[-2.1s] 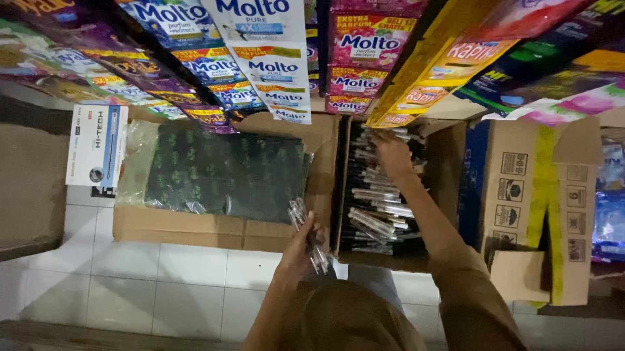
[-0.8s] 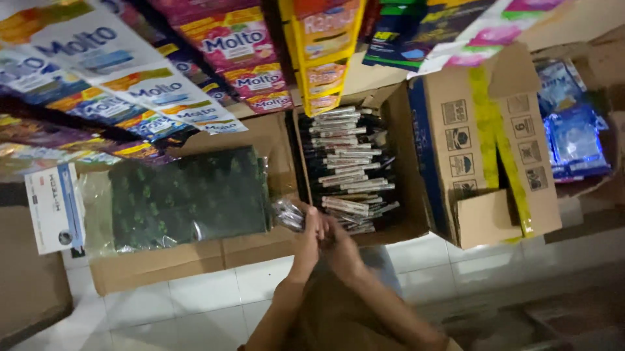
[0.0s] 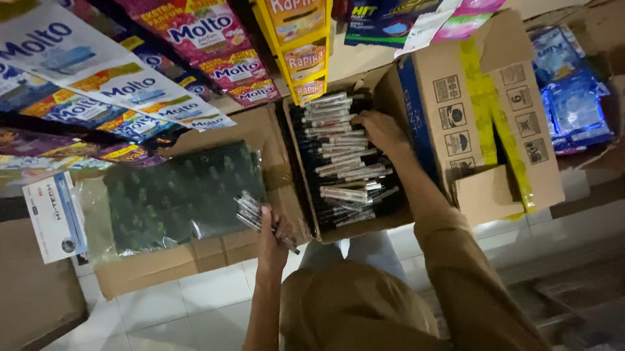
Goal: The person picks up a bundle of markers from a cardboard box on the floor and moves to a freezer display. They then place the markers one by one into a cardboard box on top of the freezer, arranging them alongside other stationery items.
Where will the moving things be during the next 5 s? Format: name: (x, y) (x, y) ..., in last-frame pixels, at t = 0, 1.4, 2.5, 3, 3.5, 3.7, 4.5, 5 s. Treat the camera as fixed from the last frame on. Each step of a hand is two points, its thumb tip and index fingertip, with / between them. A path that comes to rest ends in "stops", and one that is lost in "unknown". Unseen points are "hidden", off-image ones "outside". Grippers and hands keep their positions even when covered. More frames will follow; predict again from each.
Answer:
bundle of markers: (264, 221) (303, 206) (274, 222) (282, 226) (288, 216) (297, 212) (318, 188) (291, 203)
left hand: (258, 210)/(273, 222) (307, 188)/(314, 193) (284, 213)/(279, 209) (290, 219)/(285, 212) (296, 201)/(302, 203) (312, 192)/(312, 199) (327, 221)/(327, 194) (283, 195)/(298, 183)
right hand: (361, 125)/(355, 120) (377, 195)/(375, 182) (331, 191)/(336, 185) (342, 204)/(325, 184) (364, 197)/(376, 184) (358, 208)/(365, 190) (317, 222)/(329, 183) (364, 192)/(355, 175)

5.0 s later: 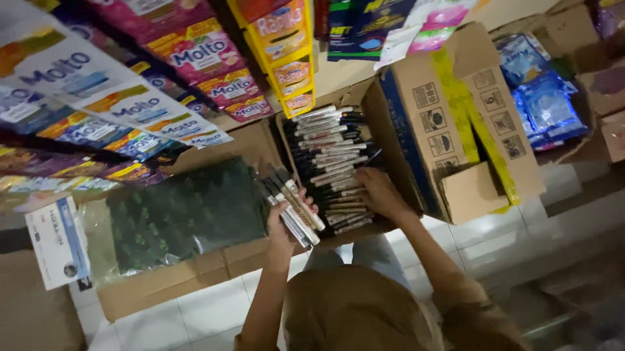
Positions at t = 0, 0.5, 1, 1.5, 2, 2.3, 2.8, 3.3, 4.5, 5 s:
bundle of markers: (292, 208) (280, 224) (290, 221) (316, 190) (322, 195) (319, 187) (323, 215) (300, 326) outside outside
left hand: (284, 200)/(298, 188) (269, 213)/(286, 200) (278, 210)/(293, 198) (317, 176)/(323, 176) (317, 193)/(326, 179) (334, 196)/(343, 192) (327, 222)/(332, 216) (285, 325)/(297, 303) outside outside
right hand: (363, 194)/(353, 177) (355, 191)/(349, 183) (350, 197)/(348, 191) (321, 194)/(325, 165) (333, 227)/(331, 197) (324, 216)/(325, 187) (323, 232)/(313, 201) (262, 306)/(236, 284) outside outside

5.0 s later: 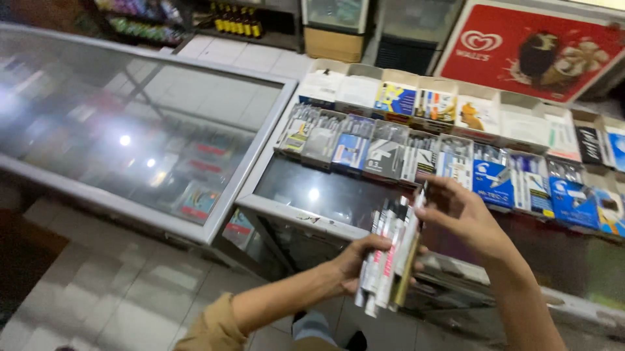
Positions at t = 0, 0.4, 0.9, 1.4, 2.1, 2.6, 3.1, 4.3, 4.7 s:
bundle of markers: (388, 255) (313, 183) (266, 120) (270, 110) (274, 109) (273, 105) (280, 114) (271, 106) (276, 109)
white marker with black cap: (414, 222) (338, 123) (362, 49) (342, 75) (309, 48) stops
white marker with black cap: hidden hidden hidden hidden hidden (274, 94) (280, 99) (331, 76) (323, 64)
left hand: (388, 246)/(421, 251) (310, 172)/(334, 171) (265, 109)/(286, 113) (269, 98)/(289, 104) (274, 103)/(288, 110) (276, 94)/(285, 102) (280, 104)/(290, 117) (271, 93)/(291, 103) (276, 97)/(291, 108)
right hand: (420, 218)/(416, 179) (347, 117)/(364, 78) (369, 49)/(387, 25) (342, 86)/(351, 72) (276, 94)/(285, 74) (289, 92)/(292, 79) (276, 109)/(294, 92) (335, 83)/(336, 76) (286, 101)/(297, 100)

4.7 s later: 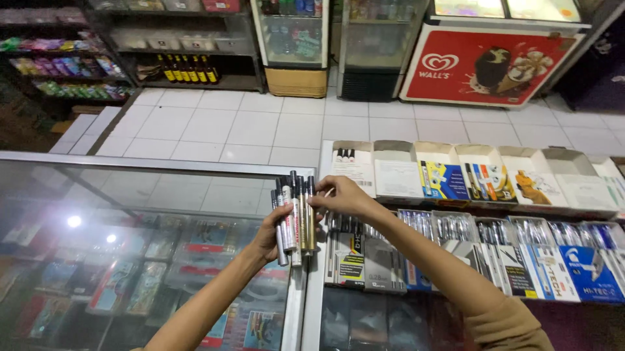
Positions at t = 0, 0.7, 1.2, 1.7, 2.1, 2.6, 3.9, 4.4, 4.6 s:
bundle of markers: (294, 216) (285, 214) (285, 207) (290, 206) (296, 207) (292, 211) (300, 209) (300, 215) (301, 216)
gold marker with black cap: (311, 214) (397, 126) (371, 146) (370, 152) (370, 158) stops
gold marker with black cap: hidden hidden (301, 205) (305, 206) (306, 204) (360, 130) (378, 159) stops
silver marker with black cap: hidden hidden hidden hidden hidden hidden (300, 198) (294, 184) (303, 158)
left hand: (293, 205)/(311, 207) (285, 203)/(305, 200) (282, 195)/(303, 192) (285, 193)/(307, 186) (291, 193)/(311, 189) (291, 198)/(308, 185) (302, 199)/(315, 196) (305, 203)/(316, 202) (308, 205)/(321, 203)
right hand: (306, 205)/(313, 193) (399, 118)/(424, 93) (365, 148)/(371, 127) (335, 166)/(333, 151) (303, 194)/(306, 169) (360, 123)/(385, 91) (289, 187)/(291, 163) (290, 170)/(294, 150) (301, 142)/(313, 121)

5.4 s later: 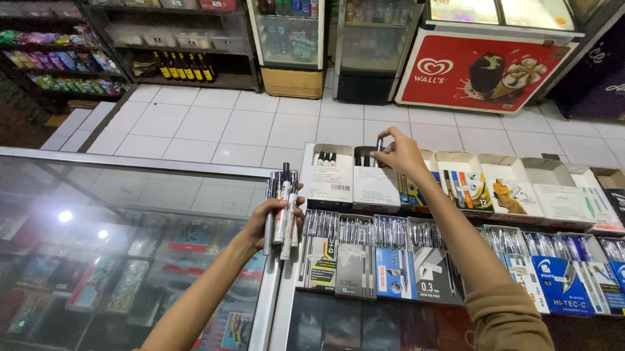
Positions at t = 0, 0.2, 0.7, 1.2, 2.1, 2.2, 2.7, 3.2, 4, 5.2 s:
bundle of markers: (280, 211) (280, 210) (293, 214) (296, 210) (288, 207) (286, 206) (284, 208) (285, 207) (295, 211) (285, 208)
silver marker with black cap: hidden hidden (279, 217) (278, 205) (385, 120) (399, 126) (389, 146) (379, 157) stops
silver marker with black cap: hidden hidden hidden hidden hidden hidden hidden hidden (281, 202) (398, 140)
left hand: (287, 203)/(303, 197) (285, 200)/(302, 195) (299, 201)/(311, 202) (303, 201)/(313, 201) (296, 202)/(308, 199) (293, 202)/(306, 198) (291, 202)/(305, 198) (294, 202)/(305, 199) (307, 211)/(304, 206) (297, 208)/(303, 197)
right hand: (370, 157)/(377, 139) (371, 161)/(372, 150) (295, 182)/(289, 171) (294, 170)/(292, 168) (399, 95)/(405, 82) (410, 101)/(413, 89) (386, 155)/(390, 124) (380, 162)/(378, 157) (283, 181)/(285, 173) (392, 140)/(407, 110)

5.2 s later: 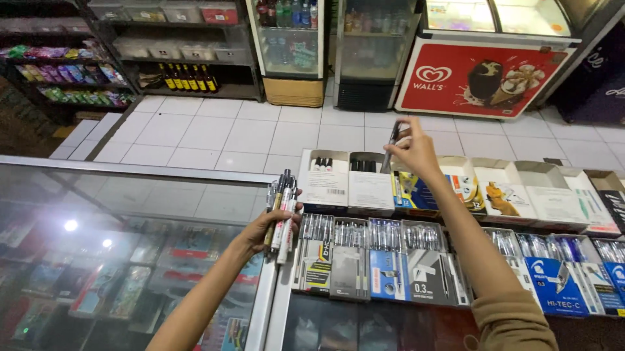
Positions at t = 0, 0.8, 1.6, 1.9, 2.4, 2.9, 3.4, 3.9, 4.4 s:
silver marker with black cap: (391, 147) hidden (377, 168) stops
gold marker with black cap: (273, 213) (276, 211) (279, 189) (278, 178) (390, 139) (385, 155) (386, 160) (386, 167) (386, 167)
white marker with black cap: hidden hidden hidden hidden (285, 214) (287, 214) (287, 214) (298, 210) (310, 179)
left hand: (292, 216)/(299, 205) (294, 217)/(297, 210) (297, 218)/(298, 213) (298, 215)/(299, 211) (288, 209)/(294, 202) (287, 214)/(294, 207) (285, 212)/(297, 205) (288, 209)/(306, 202) (295, 212)/(311, 191)
right hand: (386, 147)/(400, 117) (345, 165)/(343, 155) (292, 159)/(291, 155) (278, 179)/(283, 140) (389, 137)/(399, 105) (380, 162)/(387, 134) (363, 169)/(362, 164) (298, 196)/(305, 184) (305, 169)/(317, 146)

